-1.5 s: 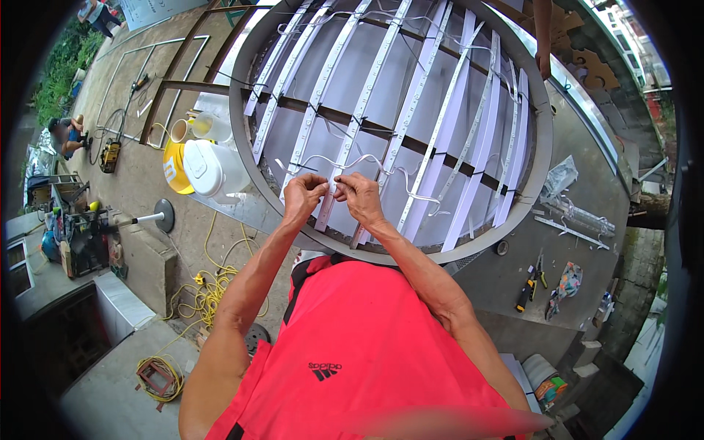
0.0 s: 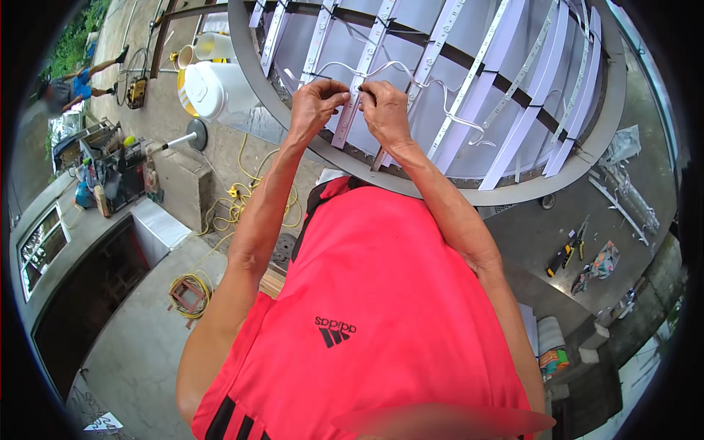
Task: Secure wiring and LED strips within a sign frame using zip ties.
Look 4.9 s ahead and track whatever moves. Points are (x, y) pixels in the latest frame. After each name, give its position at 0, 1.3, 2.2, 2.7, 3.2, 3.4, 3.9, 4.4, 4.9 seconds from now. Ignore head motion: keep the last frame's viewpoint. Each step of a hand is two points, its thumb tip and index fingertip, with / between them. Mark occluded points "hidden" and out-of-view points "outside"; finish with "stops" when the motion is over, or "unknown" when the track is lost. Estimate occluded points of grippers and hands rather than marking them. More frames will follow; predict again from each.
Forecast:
black zip tie: (354, 90) (357, 95) (359, 111) (362, 117) (365, 116) (356, 114) stops
left hand: (348, 95)/(347, 90) (349, 97)/(352, 88) (356, 116)/(358, 106) (355, 118)/(356, 113) (349, 113)/(342, 89) (351, 123)/(347, 98) (352, 118)/(349, 90) (358, 120)/(343, 106) (356, 119)/(342, 122)
right hand: (364, 93)/(362, 91) (362, 98)/(361, 93) (371, 113)/(370, 112) (380, 124)/(384, 124) (385, 117)/(388, 116) (374, 120)/(379, 121) (373, 118)/(374, 115) (372, 122)/(375, 121) (368, 120)/(368, 118)

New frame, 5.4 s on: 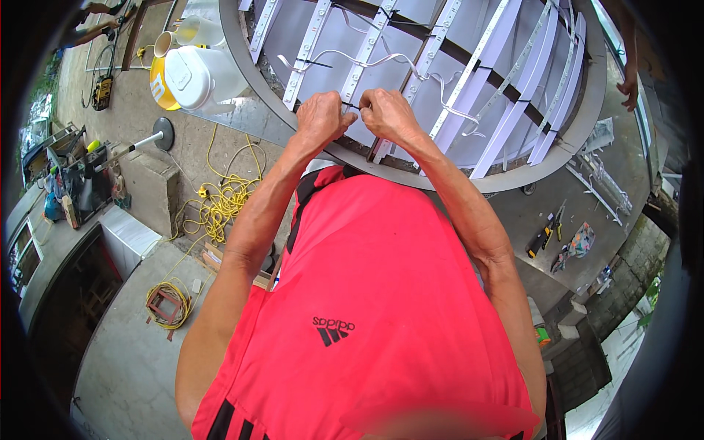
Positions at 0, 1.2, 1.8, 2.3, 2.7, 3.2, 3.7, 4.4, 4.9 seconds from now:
black zip tie: (351, 106) (366, 112) stops
black zip tie: hidden hidden hidden hidden hidden hidden hidden (578, 146) (568, 190)
white LED strip: (441, 29) (441, 29) (441, 29) (441, 29) (433, 24) (432, 6) outside outside (428, 12)
left hand: (350, 116)/(331, 114) (348, 113)/(330, 104) (393, 116)/(375, 95) (395, 107)/(380, 96) (383, 82)/(385, 84) (401, 56)/(401, 49) (395, 51)/(394, 48) (397, 55)/(395, 52) (399, 58)/(399, 53)
right hand: (369, 110)/(366, 109) (391, 105)/(389, 99) (495, 118)/(485, 108) (543, 175)/(539, 164) (532, 208)/(529, 200) (542, 195)/(539, 188) (553, 192)/(552, 188) (572, 146)/(574, 150) (555, 202)/(554, 197)

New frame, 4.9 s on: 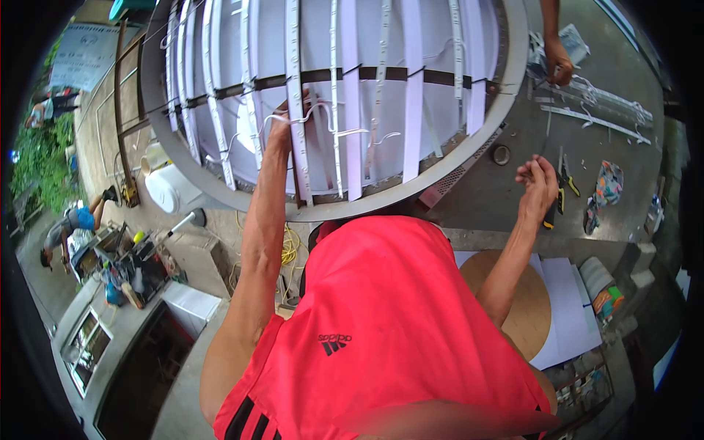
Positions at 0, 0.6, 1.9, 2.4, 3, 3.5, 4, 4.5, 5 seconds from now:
black zip tie: (547, 137) (431, 38) outside outside outside outside outside outside outside
white LED strip: (294, 49) (293, 36) (307, 23) (296, 10) (291, 21) (286, 24) (287, 20) (289, 16) (293, 16)
left hand: (304, 100)/(307, 93) (307, 99)/(312, 93) outside/(297, 5) outside/(304, 0) outside outside outside outside outside
right hand: (535, 160)/(534, 154) (420, 85)/(410, 61) (333, 8)/(322, 8) outside outside outside outside outside outside

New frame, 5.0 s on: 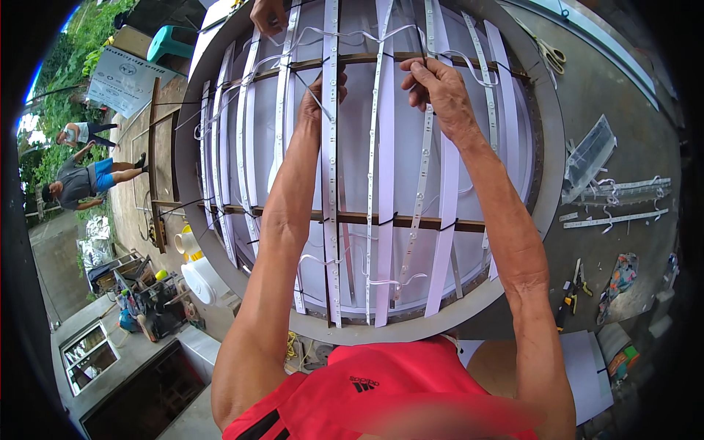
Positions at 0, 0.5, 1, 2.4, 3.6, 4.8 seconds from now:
black zip tie: (421, 46) (403, 32) (379, 34) (390, 21) (390, 145) (394, 243)
white LED strip: (329, 134) (336, 138) (343, 138) (364, 134) (355, 161) (332, 178)
left hand: (325, 76)/(339, 67) (325, 64)/(337, 58) (326, 65)/(339, 62) (336, 81)/(337, 72) (334, 87)/(353, 90) (315, 221)/(320, 211)
right hand: (416, 63)/(402, 69) (407, 63)/(395, 66) (393, 64)/(382, 66) (395, 42)/(391, 34) (383, 186)/(377, 180) (385, 267)/(379, 261)

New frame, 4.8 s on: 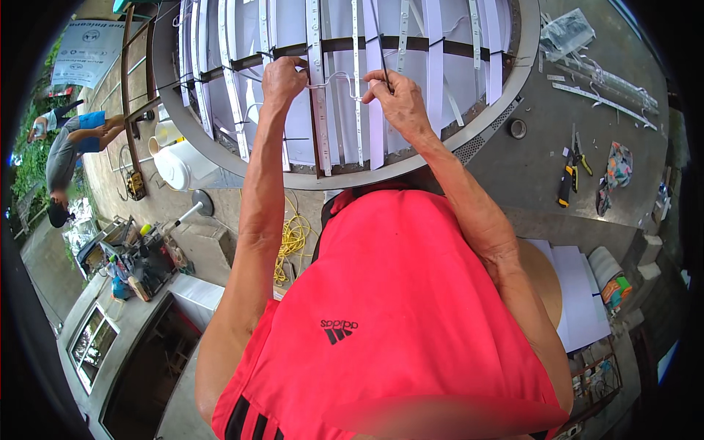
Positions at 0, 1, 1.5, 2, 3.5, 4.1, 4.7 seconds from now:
black zip tie: (383, 60) (378, 10) (350, 6) (317, 15) outside outside outside
white LED strip: (313, 27) (315, 17) (316, 14) (316, 15) outside outside outside
left hand: (297, 70)/(302, 62) (301, 36)/(327, 55) (316, 50)/(323, 63) (313, 44)/(324, 52) (326, 59)/(331, 61) stops
right hand: (377, 84)/(369, 85) (372, 32)/(358, 30) (346, 37)/(341, 34) (323, 45)/(329, 35) (360, 25)/(362, 33) outside outside

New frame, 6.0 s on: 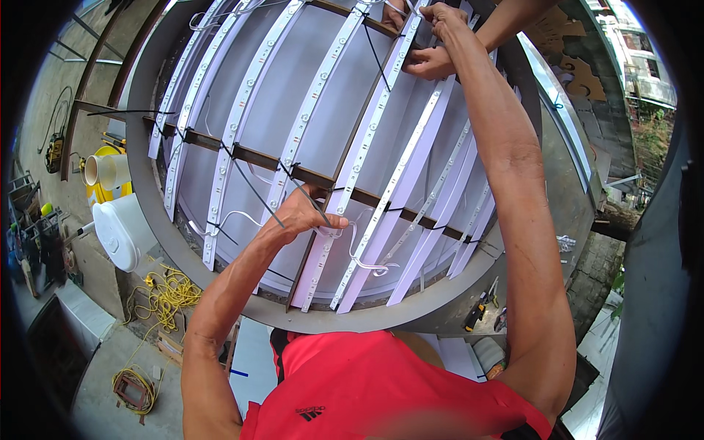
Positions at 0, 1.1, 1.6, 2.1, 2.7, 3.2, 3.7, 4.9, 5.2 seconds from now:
black zip tie: (411, 9) hidden hidden (423, 167) (338, 144) (334, 163) (345, 183) (349, 195) (343, 186)
white LED strip: (372, 126) (370, 107) (363, 118) (356, 136) (356, 139) (347, 162) (360, 136) stops
left hand: (344, 223)/(335, 196) (342, 221)/(336, 203) (337, 217)/(333, 198) (336, 210)/(331, 190) (340, 206)/(328, 181) (340, 210)/(336, 182) (337, 206)/(338, 190) (339, 212)/(335, 196) (335, 215)/(325, 190)
right hand: (422, 8)/(427, 13) (416, 7)/(415, 14) (468, 87)/(458, 84) (451, 214)/(443, 207) (386, 141)/(379, 132) (336, 143)/(337, 143) (353, 199)/(358, 201) (345, 193)/(343, 200) (345, 185)/(342, 183)

